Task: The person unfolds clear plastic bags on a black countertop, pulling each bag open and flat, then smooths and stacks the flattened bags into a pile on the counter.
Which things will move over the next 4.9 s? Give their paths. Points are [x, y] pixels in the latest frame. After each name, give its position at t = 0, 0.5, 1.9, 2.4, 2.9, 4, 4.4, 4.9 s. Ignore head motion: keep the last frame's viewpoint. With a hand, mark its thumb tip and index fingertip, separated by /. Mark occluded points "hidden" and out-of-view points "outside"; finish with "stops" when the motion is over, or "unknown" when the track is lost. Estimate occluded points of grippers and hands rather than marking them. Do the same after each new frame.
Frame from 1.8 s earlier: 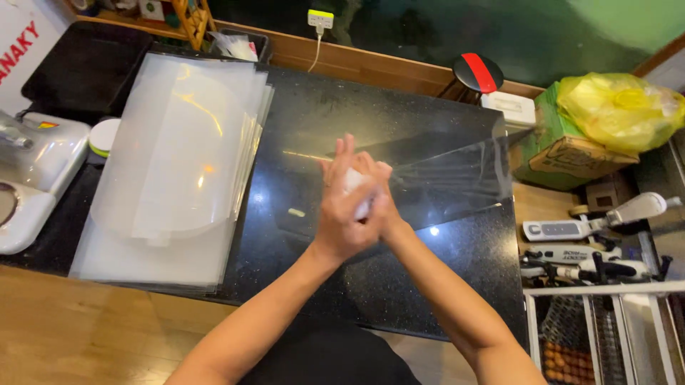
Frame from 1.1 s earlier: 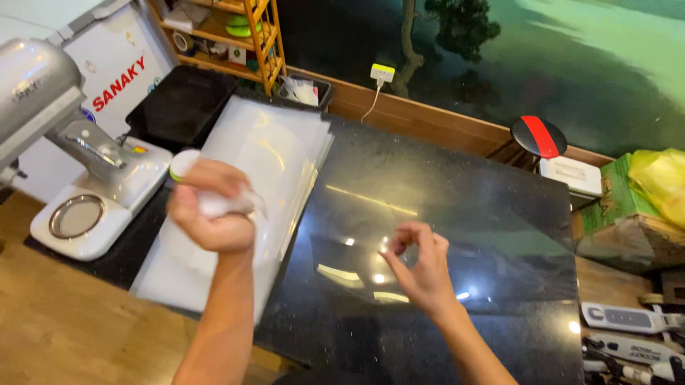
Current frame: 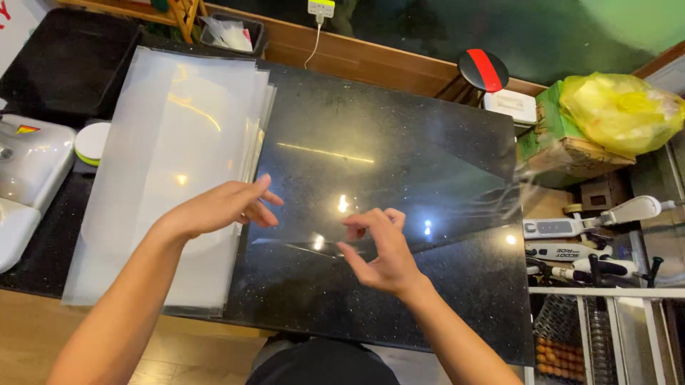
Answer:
clear plastic sheet: [396, 209] [404, 234] [484, 228] [481, 217] [480, 220] [482, 223] [473, 224] [475, 219]
left hand: [264, 175]/[278, 201] [344, 198]/[348, 200] [474, 252]/[478, 244] [484, 263]/[488, 263] [480, 262]/[494, 264] [468, 247]/[468, 260] [465, 250]/[464, 260] [454, 232]/[461, 244]
right hand: [340, 247]/[344, 221] [362, 282]/[362, 278] [525, 308]/[546, 300] [498, 286]/[507, 284] [498, 285]/[507, 281] [484, 271]/[497, 268] [479, 271]/[489, 267] [471, 253]/[481, 250]

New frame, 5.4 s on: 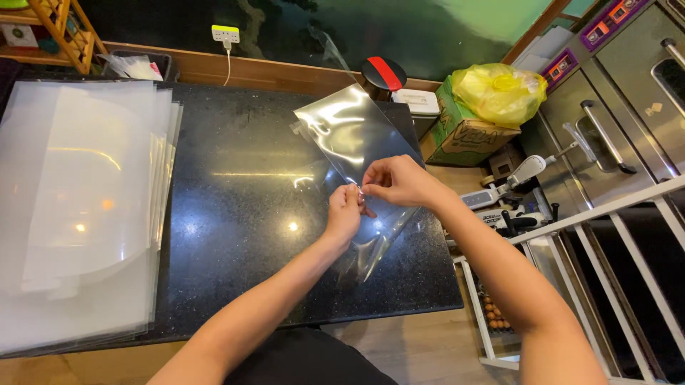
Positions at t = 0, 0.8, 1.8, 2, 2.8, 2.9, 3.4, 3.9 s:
clear plastic sheet: [362, 171] [360, 171] [365, 182] [365, 189] [353, 200] [353, 200] [357, 214] [371, 216]
left hand: [354, 183]/[363, 193] [351, 188]/[354, 197] [328, 155]/[331, 161] [319, 150]/[324, 155] [311, 147]/[314, 138] [314, 151]/[318, 139] [338, 155]/[342, 153] [341, 146]/[351, 147]
right hand: [365, 191]/[369, 188] [356, 185]/[365, 177] [321, 67]/[311, 53] [316, 73]/[314, 69] [309, 149]/[303, 124] [298, 143]/[299, 115] [300, 113]/[305, 111] [337, 138]/[348, 133]

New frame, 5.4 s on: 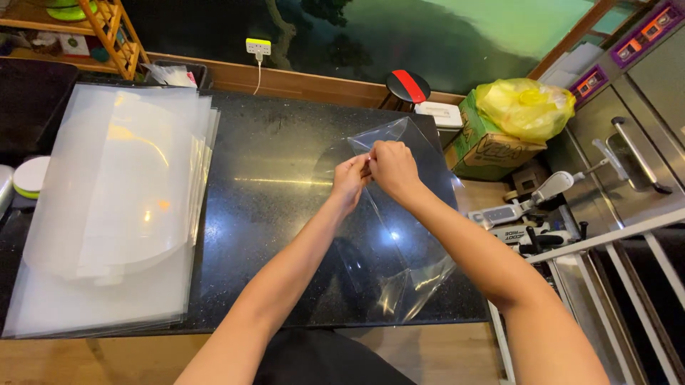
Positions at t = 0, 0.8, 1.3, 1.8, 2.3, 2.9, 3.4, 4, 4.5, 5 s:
clear plastic sheet: [396, 222] [402, 222] [408, 221] [400, 214] [389, 215] [350, 128] [356, 188] [353, 186] [345, 166] [380, 175]
left hand: [362, 156]/[374, 156] [371, 179]/[378, 169] [377, 178]/[384, 180] [372, 178]/[374, 177] [377, 179]/[378, 177] [322, 141]/[328, 136] [313, 200]/[332, 185] [356, 195]/[364, 181] [391, 208]/[395, 203] [413, 234]/[413, 232]
right hand: [372, 158]/[376, 158] [371, 180]/[380, 188] [386, 178]/[393, 182] [380, 178]/[390, 183] [355, 165]/[359, 141] [446, 76]/[458, 88] [438, 214]/[441, 223] [416, 252]/[424, 258] [408, 276]/[403, 282] [423, 257]/[436, 231]

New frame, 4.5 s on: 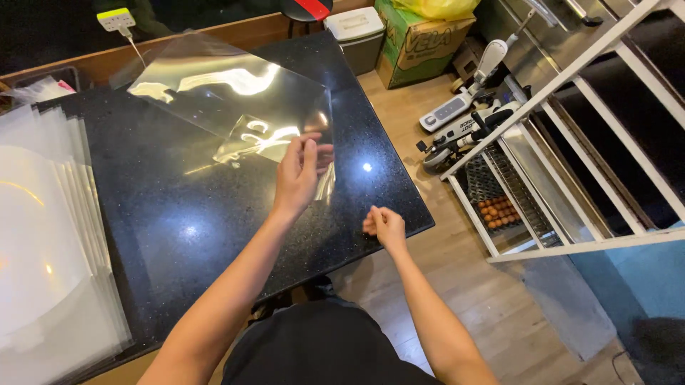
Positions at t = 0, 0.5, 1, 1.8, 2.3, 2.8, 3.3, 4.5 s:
clear plastic sheet: [246, 112] [285, 110] [280, 117] [285, 115] [283, 110] [282, 121] stops
left hand: [311, 144]/[319, 137] [342, 164]/[349, 163] [300, 141]/[303, 137] [315, 146]/[323, 135] [307, 145]/[313, 142] [303, 146]/[308, 144] [301, 147]/[303, 146] [300, 148]/[301, 147]
right hand: [372, 208]/[369, 216] [351, 183]/[353, 152] [338, 154]/[338, 140] [313, 149]/[316, 142] [306, 146]/[307, 133] [302, 150]/[309, 134] [301, 149]/[307, 135] [300, 144]/[297, 133]

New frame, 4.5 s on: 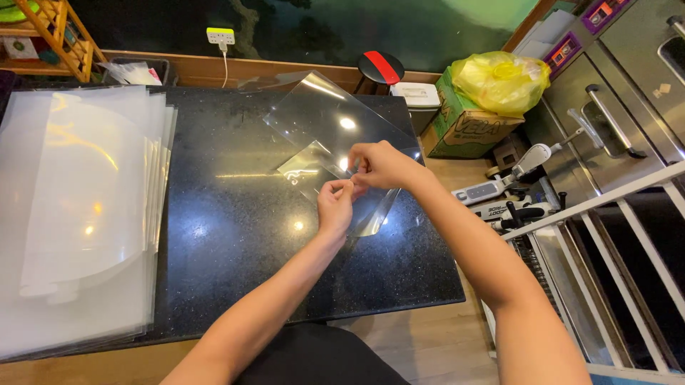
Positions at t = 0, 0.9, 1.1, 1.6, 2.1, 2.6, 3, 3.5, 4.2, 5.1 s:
clear plastic sheet: [342, 152] [342, 164] [341, 166] [343, 176] [343, 178] [344, 181] [338, 180] [333, 173] [329, 177] [335, 179]
left hand: [350, 181]/[350, 181] [303, 163]/[313, 184] [239, 145]/[227, 133] [260, 160]/[261, 154] [285, 174]/[292, 161] [286, 173]/[291, 165] [284, 174]/[288, 167] [281, 175]/[287, 166] [279, 184]/[287, 169] [298, 191]/[299, 180]
right hand: [357, 180]/[356, 169] [365, 177]/[356, 169] [349, 171]/[343, 163] [304, 172]/[304, 162] [299, 174]/[291, 170] [300, 173]/[293, 167] [295, 170]/[287, 166] [295, 164]/[285, 164] [294, 168]/[286, 166] [305, 186]/[297, 186]

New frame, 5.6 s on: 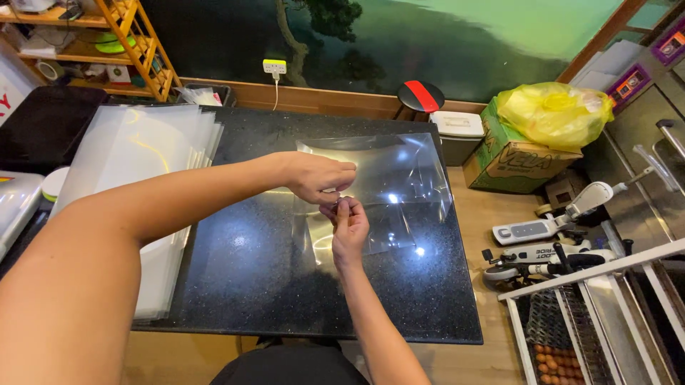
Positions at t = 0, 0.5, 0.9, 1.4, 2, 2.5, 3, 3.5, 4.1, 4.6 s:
clear plastic sheet: [372, 198] [370, 196] [353, 211] [363, 173] [338, 207] [348, 188] [340, 209] [333, 221] [330, 246] [348, 252]
left hand: [337, 199]/[336, 188] [330, 196]/[335, 161] [298, 207]/[273, 202] [296, 180]/[293, 189] [291, 270]/[263, 229] [328, 251]/[327, 223] [283, 204]/[280, 221] [278, 185]/[272, 204] [278, 180]/[272, 198] [349, 187]/[347, 185]
right hand: [345, 202]/[338, 200] [344, 199]/[341, 201] [426, 172]/[444, 177] [433, 178]/[431, 188] [393, 275]/[420, 249] [387, 252]/[390, 229] [402, 214]/[403, 227] [396, 191]/[400, 209] [386, 177]/[393, 197] [368, 188]/[376, 187]

